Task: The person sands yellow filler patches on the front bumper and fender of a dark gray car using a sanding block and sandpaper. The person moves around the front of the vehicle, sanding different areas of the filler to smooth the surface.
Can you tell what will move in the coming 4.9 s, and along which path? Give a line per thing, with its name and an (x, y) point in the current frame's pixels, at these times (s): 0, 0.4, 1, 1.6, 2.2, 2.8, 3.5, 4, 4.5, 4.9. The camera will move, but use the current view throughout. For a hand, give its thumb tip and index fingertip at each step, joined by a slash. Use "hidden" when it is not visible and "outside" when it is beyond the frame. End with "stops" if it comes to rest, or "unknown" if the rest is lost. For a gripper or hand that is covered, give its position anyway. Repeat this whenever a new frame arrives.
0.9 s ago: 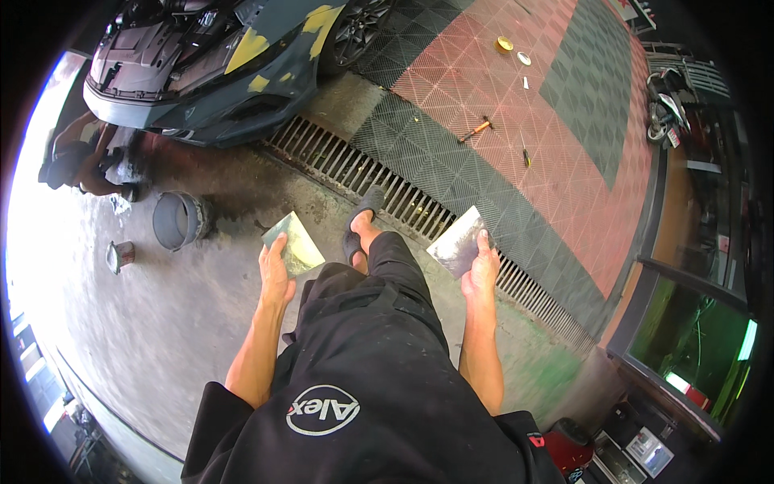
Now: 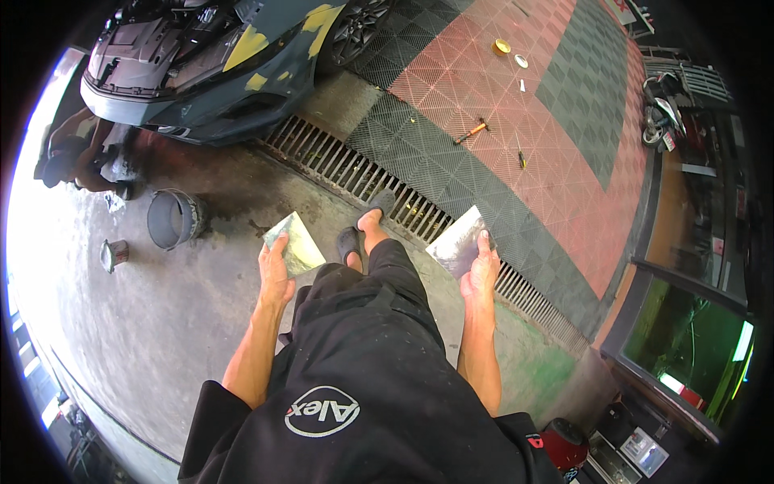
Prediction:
metal filler spreader with yellow putty: (295, 244) (413, 227) (525, 223) (533, 318) (441, 376) (492, 406) (525, 403) (494, 394) (524, 356) (545, 338)
metal filler spreader blade: (457, 242) (476, 213) (544, 279) (572, 281) (481, 387) (531, 407) (541, 386) (537, 371) (533, 354) (546, 337)
left hand: (285, 233)/(288, 227) (405, 212)/(404, 203) (523, 209)/(524, 184) (542, 312)/(542, 281) (415, 393)/(408, 367) (481, 408)/(486, 391) (528, 397)/(525, 390) (496, 385)/(495, 378) (518, 363)/(510, 360) (476, 333)/(468, 330)
right hand: (485, 229)/(479, 225) (502, 222)/(504, 196) (538, 303)/(545, 284) (560, 303)/(574, 283) (484, 391)/(491, 388) (531, 410)/(529, 404) (553, 379)/(547, 365) (534, 376)/(535, 368) (540, 364)/(536, 354) (555, 341)/(553, 335)

